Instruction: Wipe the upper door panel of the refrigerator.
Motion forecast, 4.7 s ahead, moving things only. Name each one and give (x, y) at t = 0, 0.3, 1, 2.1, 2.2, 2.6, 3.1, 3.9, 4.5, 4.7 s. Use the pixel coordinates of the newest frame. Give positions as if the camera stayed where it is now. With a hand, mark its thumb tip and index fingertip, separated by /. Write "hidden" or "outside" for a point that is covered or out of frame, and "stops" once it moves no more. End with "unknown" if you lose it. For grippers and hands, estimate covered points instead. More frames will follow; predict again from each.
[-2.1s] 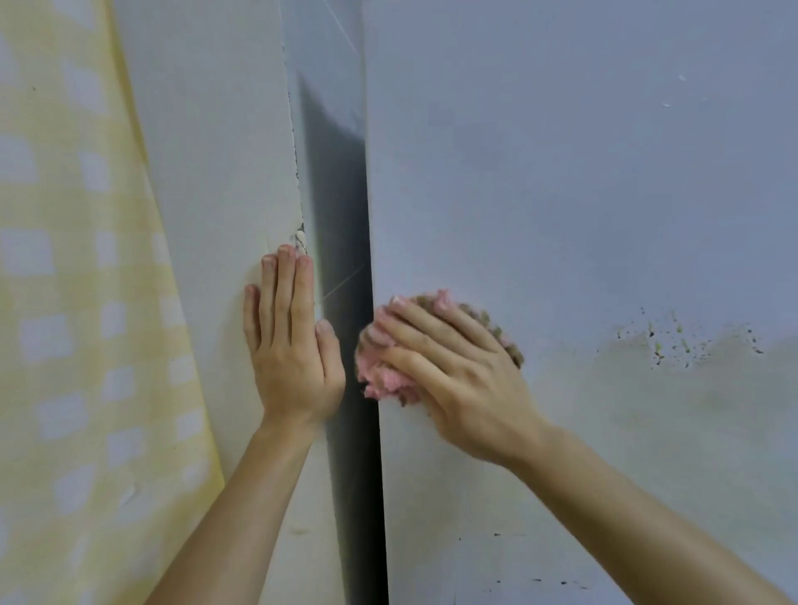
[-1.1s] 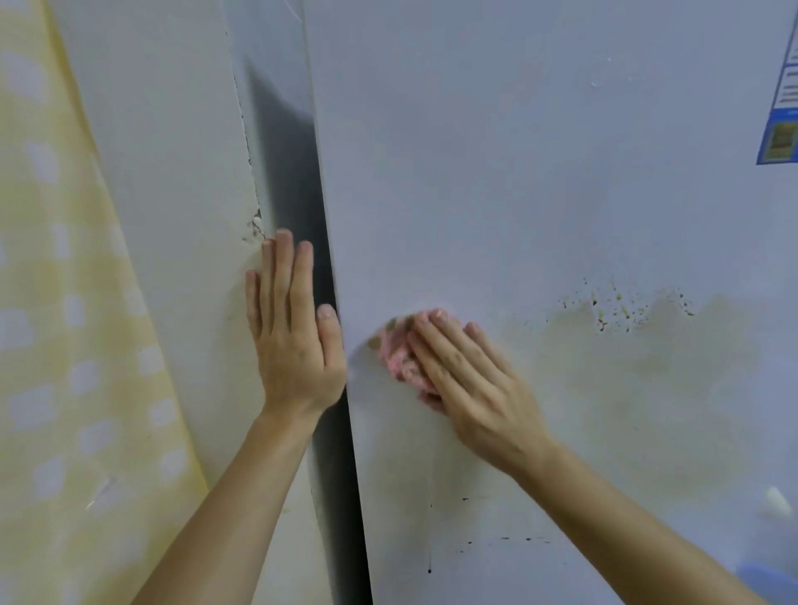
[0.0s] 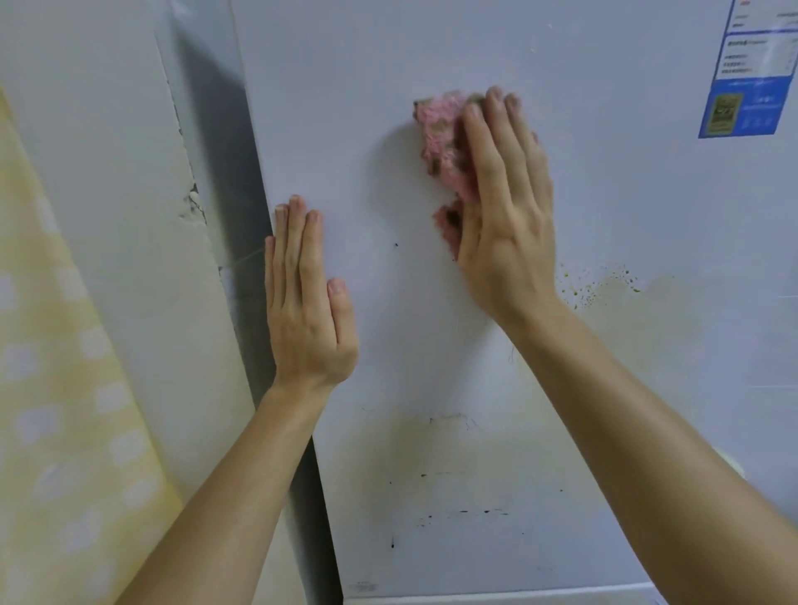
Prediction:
pink patterned cloth: (456, 162) (385, 350) (482, 263) (529, 386) (533, 382) (636, 187) (599, 355) (685, 285) (685, 386) (721, 298)
left hand: (325, 270)/(305, 214) (322, 274)/(304, 215) (348, 276)/(330, 219) (434, 299)/(423, 238) (436, 300)/(423, 240) (469, 298)/(470, 228) (488, 304)/(485, 232) (518, 289)/(496, 232) stops
right hand: (482, 184)/(487, 119) (406, 364)/(381, 329) (515, 270)/(480, 244) (564, 393)/(531, 365) (570, 385)/(537, 356) (634, 243)/(655, 156) (631, 370)/(605, 317) (684, 296)/(710, 241) (666, 399)/(715, 354) (699, 319)/(751, 267)

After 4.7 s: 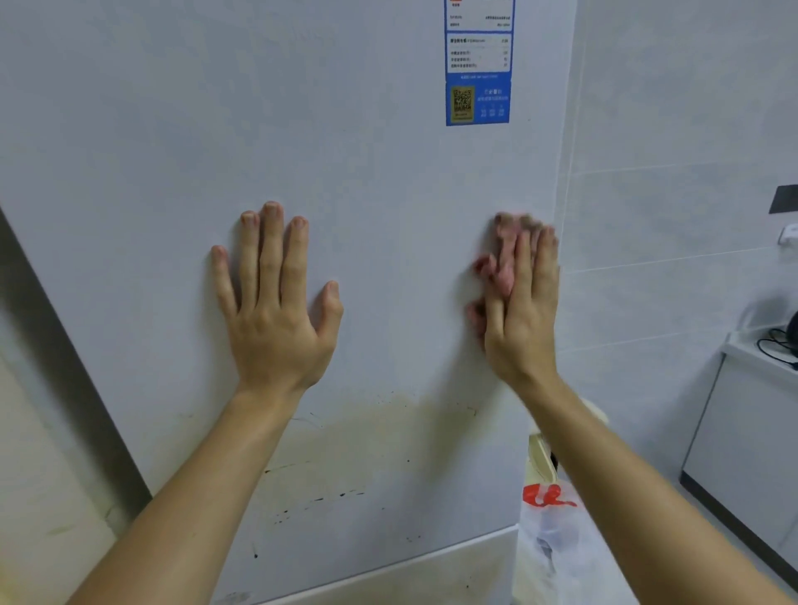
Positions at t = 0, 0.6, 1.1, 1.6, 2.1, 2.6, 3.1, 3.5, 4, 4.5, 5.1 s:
pink patterned cloth: (506, 268) (495, 287) (282, 137) (436, 225) (330, 323) (428, 255) (455, 313) (413, 353) (365, 382) (386, 415) (347, 470)
left hand: (319, 274)/(281, 218) (315, 278)/(282, 218) (226, 273)/(191, 208) (201, 284)/(161, 224) (212, 280)/(165, 227) (231, 281)/(190, 223) (278, 295)/(256, 233) (396, 347)/(394, 315) (387, 397)/(390, 373) (291, 407)/(315, 421) (353, 367)/(361, 386)
right hand: (491, 288)/(526, 239) (478, 296)/(515, 252) (282, 156)/(299, 97) (433, 231)/(444, 187) (329, 338)/(315, 303) (430, 260)/(452, 211) (475, 288)/(476, 252) (447, 312)/(389, 314) (378, 352)/(356, 342) (455, 301)/(428, 313) (425, 352)/(357, 395)

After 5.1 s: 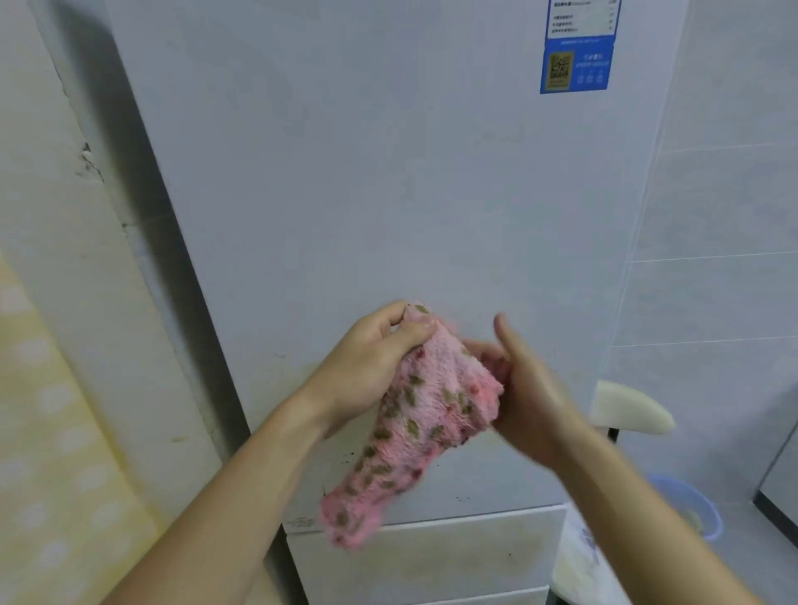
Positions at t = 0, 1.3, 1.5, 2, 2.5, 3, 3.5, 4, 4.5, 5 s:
pink patterned cloth: (421, 412) (516, 374) (540, 321) (572, 271) (571, 253) (574, 241) (560, 173) (584, 220) (565, 334) (533, 261)
left hand: (432, 322)/(437, 341) (475, 313)/(472, 317) (503, 291)/(506, 285) (471, 239)/(472, 222) (337, 219)/(352, 206) (316, 224)/(328, 211) (276, 228)/(266, 179) (323, 237)/(304, 187) stops
right hand: (497, 317)/(432, 349) (567, 315)/(567, 318) (561, 325)/(611, 301) (555, 267)/(642, 252) (589, 216)/(648, 208) (540, 234)/(566, 198) (513, 154)/(545, 100) (542, 206)/(580, 159) (541, 323)/(576, 284) (497, 253)/(529, 208)

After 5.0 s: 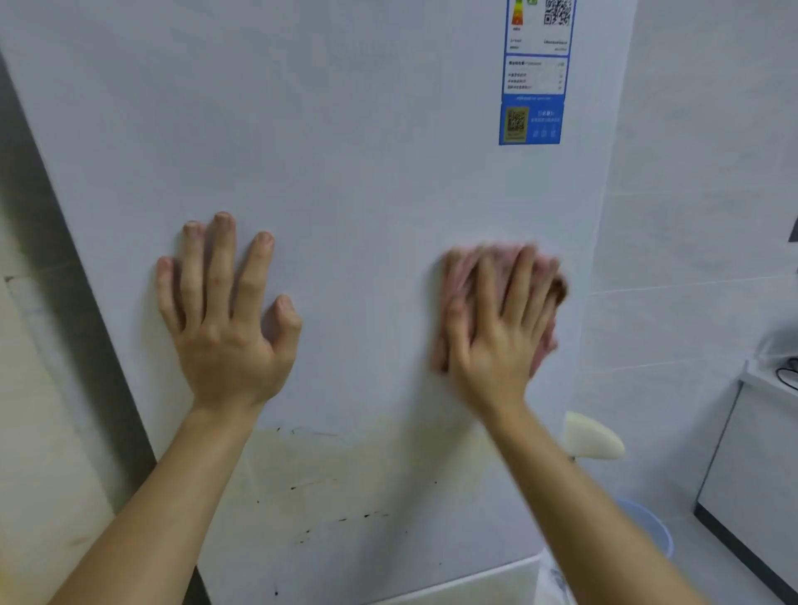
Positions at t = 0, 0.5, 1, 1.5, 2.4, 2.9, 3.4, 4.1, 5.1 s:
pink patterned cloth: (499, 309) (511, 205) (418, 372) (357, 365) (481, 365) (288, 318) (247, 214) (169, 259) (208, 404)
left hand: (273, 286)/(251, 232) (271, 288)/(247, 231) (254, 315)/(238, 255) (218, 320)/(194, 260) (218, 325)/(195, 267) (167, 340)/(118, 281) (111, 357)/(85, 294) (101, 383)/(51, 330) (112, 458)/(58, 426)
right hand: (463, 301)/(492, 255) (472, 183)/(510, 136) (373, 361)/(397, 312) (307, 364)/(323, 314) (471, 344)/(516, 319) (241, 308)/(244, 253) (193, 197)/(203, 135) (107, 255)/(112, 191) (164, 419)/(168, 373)

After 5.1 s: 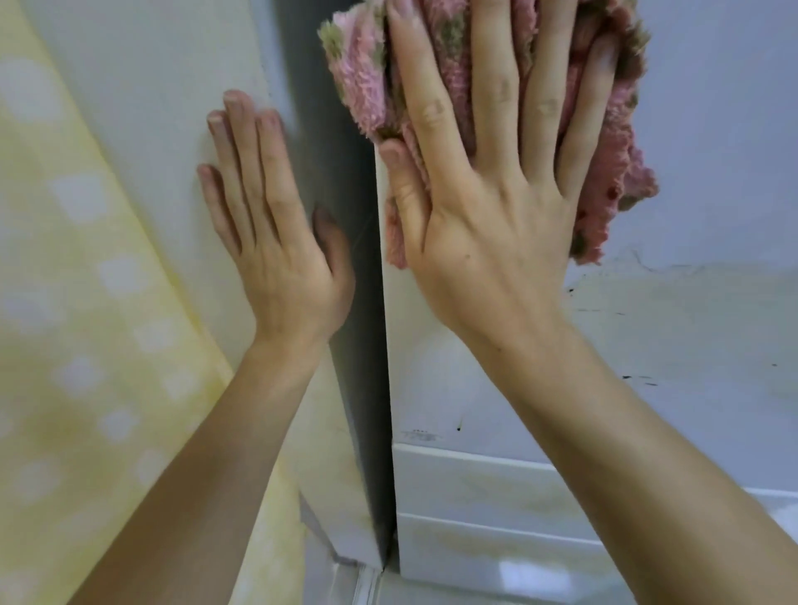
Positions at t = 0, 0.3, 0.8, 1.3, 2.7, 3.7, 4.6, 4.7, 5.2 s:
pink patterned cloth: (493, 112) (455, 313) (448, 225) (448, 349) (465, 399) (559, 418) (527, 376) (523, 398) (532, 175)
left hand: (307, 211)/(250, 132) (322, 279)/(278, 215) (343, 309)/(296, 262) (343, 309)/(297, 262) (383, 371)/(381, 322) (440, 369)/(436, 324) (428, 369)/(418, 315) (427, 372)/(420, 318) (431, 377)/(422, 319)
right hand: (417, 124)/(432, 29) (402, 299)/(411, 239) (373, 226)/(395, 130) (401, 342)/(414, 293) (421, 387)/(430, 353) (511, 399)/(553, 371) (487, 359)/(517, 325) (479, 385)/(498, 353) (465, 191)/(490, 66)

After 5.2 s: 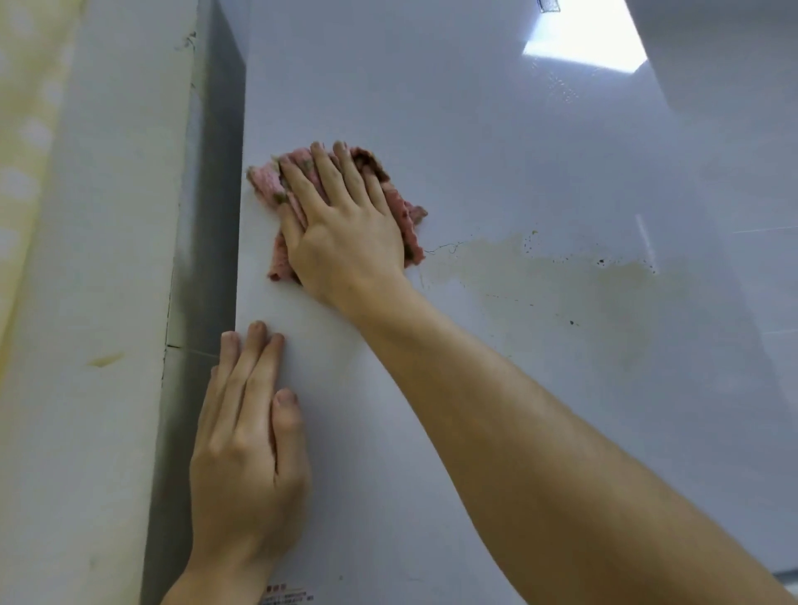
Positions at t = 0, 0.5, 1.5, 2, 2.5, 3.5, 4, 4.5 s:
pink patterned cloth: (337, 212) (494, 428) (409, 206) (386, 208) (524, 289) (549, 349) (544, 339) (533, 253)
left hand: (277, 389)/(271, 334) (282, 391)/(273, 336) (304, 376)/(285, 307) (308, 377)/(286, 307) (309, 376)/(280, 311) (402, 385)/(380, 332) (423, 379)/(394, 325) (427, 380)/(393, 327)
right hand: (290, 201)/(294, 149) (437, 414)/(455, 347) (355, 199)/(364, 148) (329, 194)/(336, 144) (478, 275)/(492, 223) (502, 338)/(515, 278) (498, 329)/(511, 272) (492, 234)/(492, 191)

